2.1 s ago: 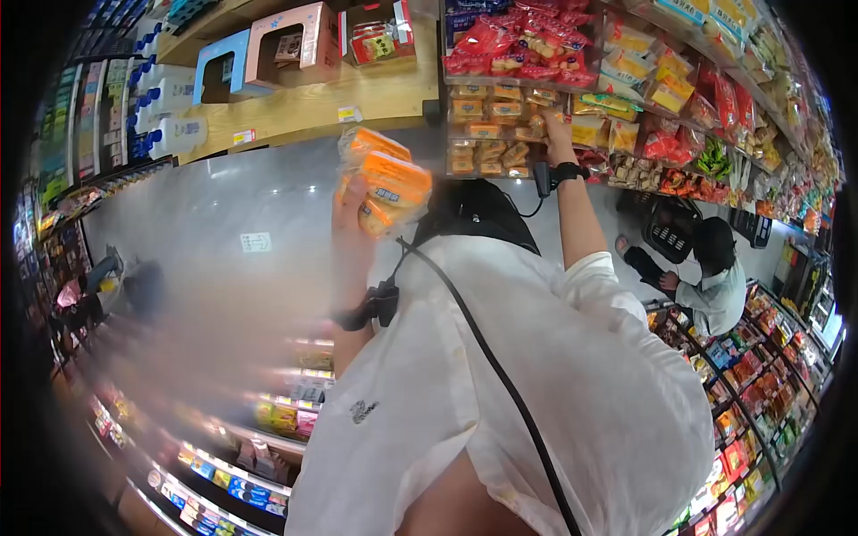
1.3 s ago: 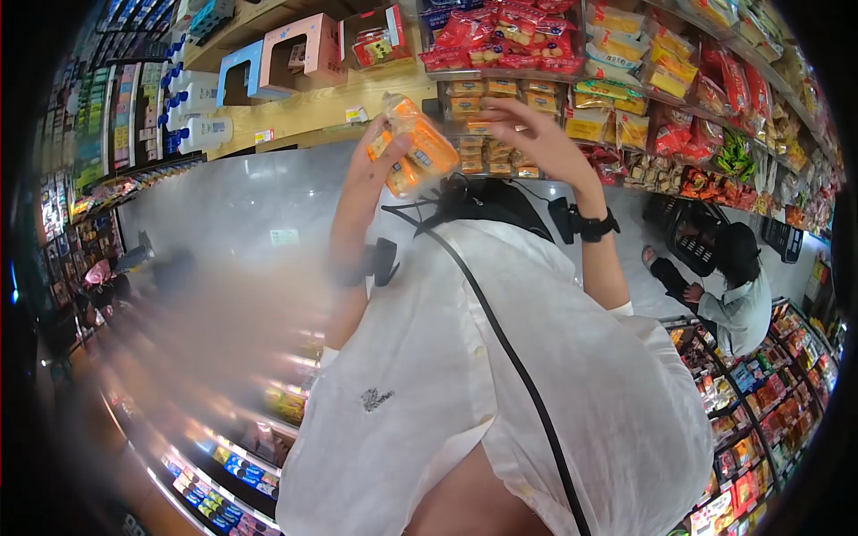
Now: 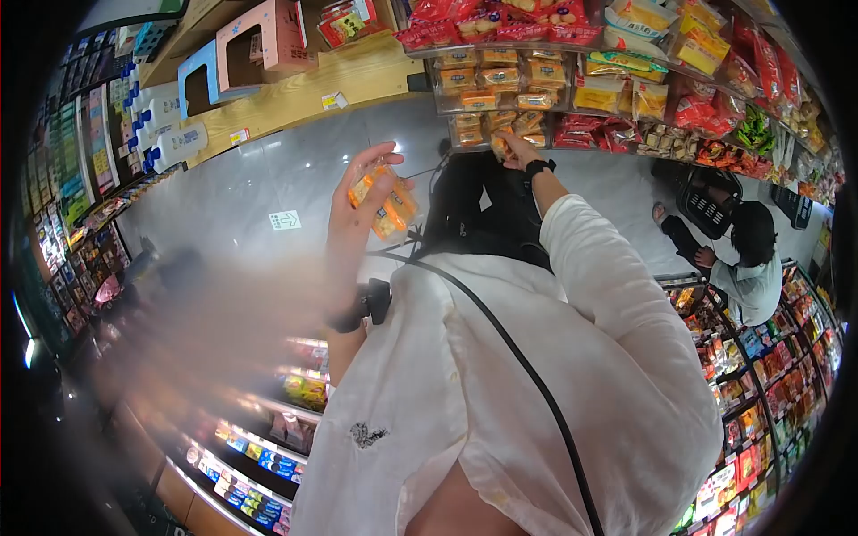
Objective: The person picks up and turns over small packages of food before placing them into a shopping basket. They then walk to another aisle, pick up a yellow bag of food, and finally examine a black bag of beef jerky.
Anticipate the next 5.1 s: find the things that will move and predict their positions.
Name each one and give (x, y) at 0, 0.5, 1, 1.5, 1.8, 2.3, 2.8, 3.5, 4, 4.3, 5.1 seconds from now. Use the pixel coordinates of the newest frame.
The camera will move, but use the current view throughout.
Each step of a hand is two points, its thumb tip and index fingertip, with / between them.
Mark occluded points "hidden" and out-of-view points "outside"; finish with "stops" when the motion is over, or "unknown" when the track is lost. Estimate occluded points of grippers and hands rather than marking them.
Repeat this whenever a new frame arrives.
orange wrapped cake packet: (501, 145) (481, 139) hidden hidden hidden hidden hidden hidden hidden hidden hidden
orange wrapped cake packet: (387, 214) (385, 210) (426, 179) (450, 163) (443, 167) (454, 94) (460, 86) hidden hidden hidden hidden
orange wrapped cake packet: (377, 189) (376, 187) (438, 147) (482, 168) (474, 157) (515, 67) hidden hidden hidden hidden hidden
left hand: (385, 171)/(394, 150) (375, 169)/(386, 156) (436, 146)/(433, 118) (477, 162)/(472, 115) (459, 139)/(468, 122) (457, 76)/(449, 73) (456, 101)/(460, 84) (654, 210)/(643, 197) (711, 225)/(709, 216) (733, 230)/(733, 220) (771, 246)/(769, 243)
right hand: (495, 133)/(502, 145) (480, 132)/(484, 142) (464, 186)/(449, 122) (463, 210)/(472, 137) (489, 183)/(484, 140) (526, 75)/(527, 65) (574, 154)/(567, 140) (711, 276)/(705, 267) (752, 287)/(745, 278) (761, 278)/(756, 272) (765, 268)/(761, 264)

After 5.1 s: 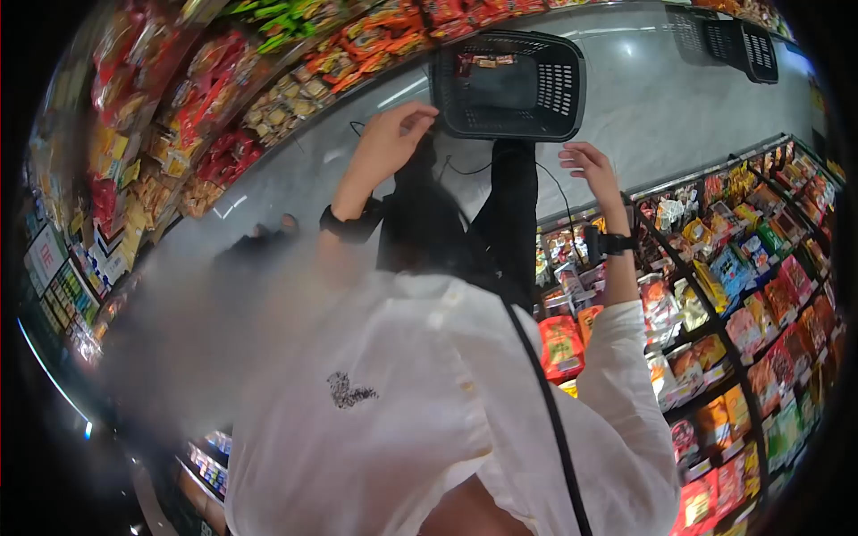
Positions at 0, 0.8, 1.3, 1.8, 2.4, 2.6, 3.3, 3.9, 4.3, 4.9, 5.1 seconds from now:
red snack packet: (466, 62) (466, 62) (471, 55) (474, 77) (485, 81) (491, 79) (494, 82) (503, 79) (552, 93) (624, 297) (562, 355)
orange wrapped cake packet: (487, 62) (487, 62) (487, 62) (485, 63) (494, 68) (497, 74) (488, 73) (498, 76) (564, 93) (613, 317) (542, 371)
orange wrapped cake packet: (505, 60) (505, 60) (510, 56) (508, 63) (505, 67) (514, 72) (502, 81) (506, 75) (571, 92) (609, 319) (534, 364)
left hand: (429, 120)/(434, 113) (492, 87)/(489, 87) (478, 72)/(472, 60) (480, 83)/(475, 74) (489, 86)/(483, 81) (495, 85)/(488, 80) (496, 87)/(492, 83) (504, 83)/(501, 79) (554, 99)/(542, 87) (620, 297)/(628, 277) (564, 350)/(573, 341)
right hand: (576, 151)/(565, 147) (529, 88)/(529, 82) (501, 69)/(496, 57) (491, 70)/(485, 55) (502, 74)/(502, 63) (510, 79)/(512, 69) (486, 84)/(494, 68) (498, 84)/(513, 76) (566, 103)/(576, 106) (601, 325)/(598, 316) (531, 372)/(537, 362)

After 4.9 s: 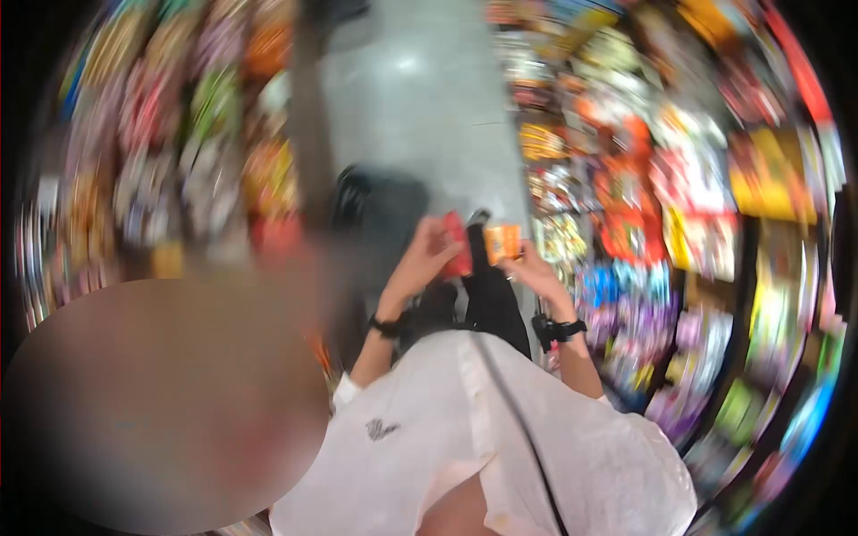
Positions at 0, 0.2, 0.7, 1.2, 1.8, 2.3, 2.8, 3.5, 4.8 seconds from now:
red snack packet: (454, 245) (522, 300) (589, 440) (550, 519) outside outside outside outside outside
orange wrapped cake packet: (500, 243) (567, 316) (591, 469) (578, 525) outside outside outside outside outside
orange wrapped cake packet: (512, 240) (571, 319) (588, 468) (575, 525) outside outside outside outside (364, 484)
left hand: (459, 246)/(450, 230) (525, 300)/(524, 285) (585, 439)/(599, 437) (575, 506)/(580, 506) outside outside outside outside outside
right hand: (502, 260)/(504, 253) (556, 330)/(564, 312) (578, 474)/(579, 466) (570, 530)/(571, 522) outside outside outside outside (355, 486)/(358, 479)

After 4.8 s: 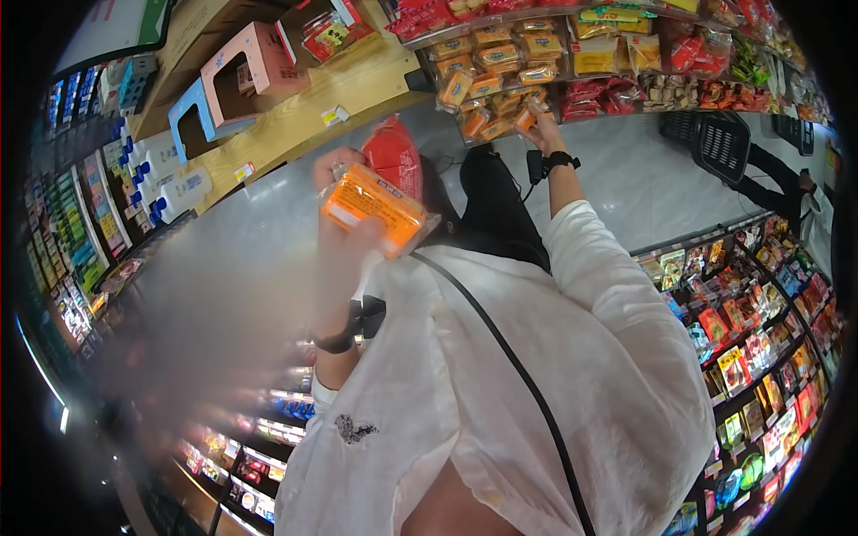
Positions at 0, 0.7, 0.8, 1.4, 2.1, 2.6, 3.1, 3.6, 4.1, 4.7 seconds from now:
red snack packet: (393, 158) (449, 150) (453, 153) (422, 191) (396, 222) (424, 245) (565, 229) (642, 101) (632, 85) hidden
orange wrapped cake packet: (377, 210) (448, 206) (460, 208) (558, 174) (543, 107) hidden hidden hidden hidden hidden
left hand: (380, 220)/(357, 160) (468, 225)/(423, 151) (476, 221)/(432, 151) (442, 208)/(407, 162) (412, 237)/(369, 202) (431, 278)/(403, 216) (497, 299)/(511, 254) (573, 236)/(575, 205) (632, 220)/(632, 195) (666, 288)/(673, 272)
right hand: (529, 101)/(526, 103) (498, 221)/(504, 137) (477, 254)/(500, 156) (584, 190)/(544, 142) (534, 103)/(537, 108) (537, 175)/(516, 152) (574, 245)/(588, 199) (643, 104)/(643, 101) (646, 92)/(646, 93) (682, 237)/(671, 230)

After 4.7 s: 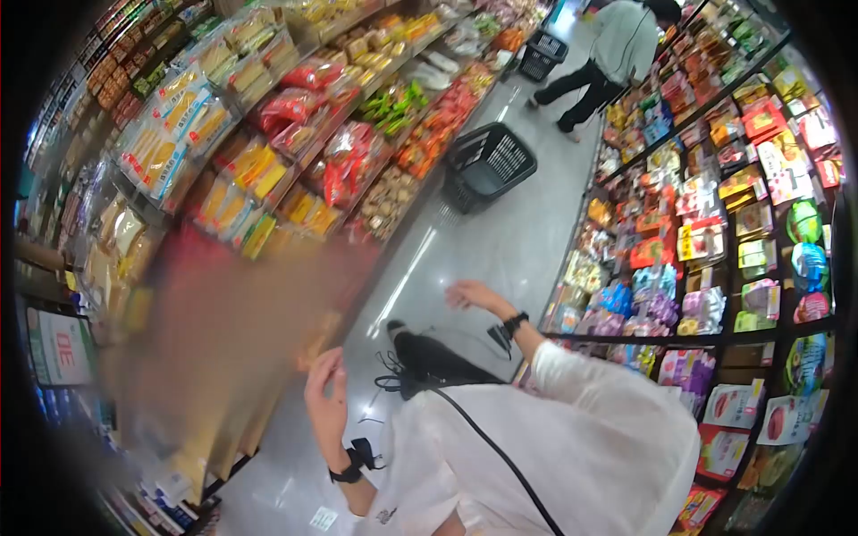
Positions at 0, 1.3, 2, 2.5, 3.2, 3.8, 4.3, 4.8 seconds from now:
yellow pork jerky bag: hidden (740, 184) (740, 184) (737, 177) (705, 111) stops
left hand: (342, 370)/(340, 355) (654, 150)/(656, 150) (680, 126)/(680, 130) (690, 124)/(691, 128) (689, 97)/(691, 103) (685, 91)/(687, 96) stops
right hand: (453, 288)/(446, 293) (730, 208)/(728, 206) (736, 184)/(744, 194) (736, 180)/(737, 185) (702, 108)/(704, 114) (691, 97)/(691, 101) stops

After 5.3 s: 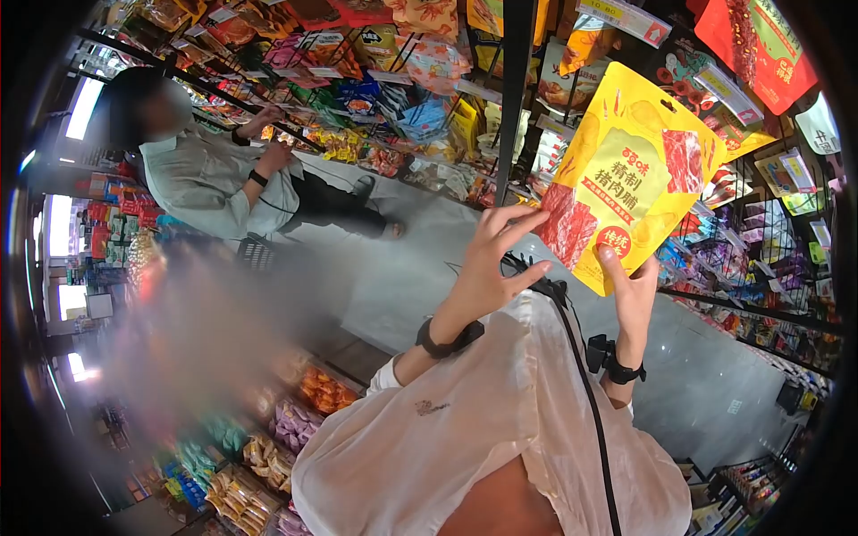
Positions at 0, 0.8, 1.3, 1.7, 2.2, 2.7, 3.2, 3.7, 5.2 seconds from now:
yellow pork jerky bag: (629, 178) (509, 178) (509, 189) (503, 189) (493, 189) (498, 191) (567, 235) (684, 306) (753, 164)
left hand: (544, 269)/(545, 217) (473, 249)/(501, 236) (445, 255)/(479, 239) (433, 249)/(474, 239) (429, 252)/(469, 247) (427, 257)/(466, 247) (463, 260)/(500, 253) (579, 264)/(592, 260) (655, 247)/(663, 237)
right hand: (603, 249)/(609, 233) (577, 257)/(577, 236) (571, 261)/(573, 240) (565, 256)/(567, 237) (555, 252)/(556, 235) (552, 254)/(553, 237) (626, 222)/(632, 194) (745, 264)/(744, 255) (795, 162)/(789, 145)

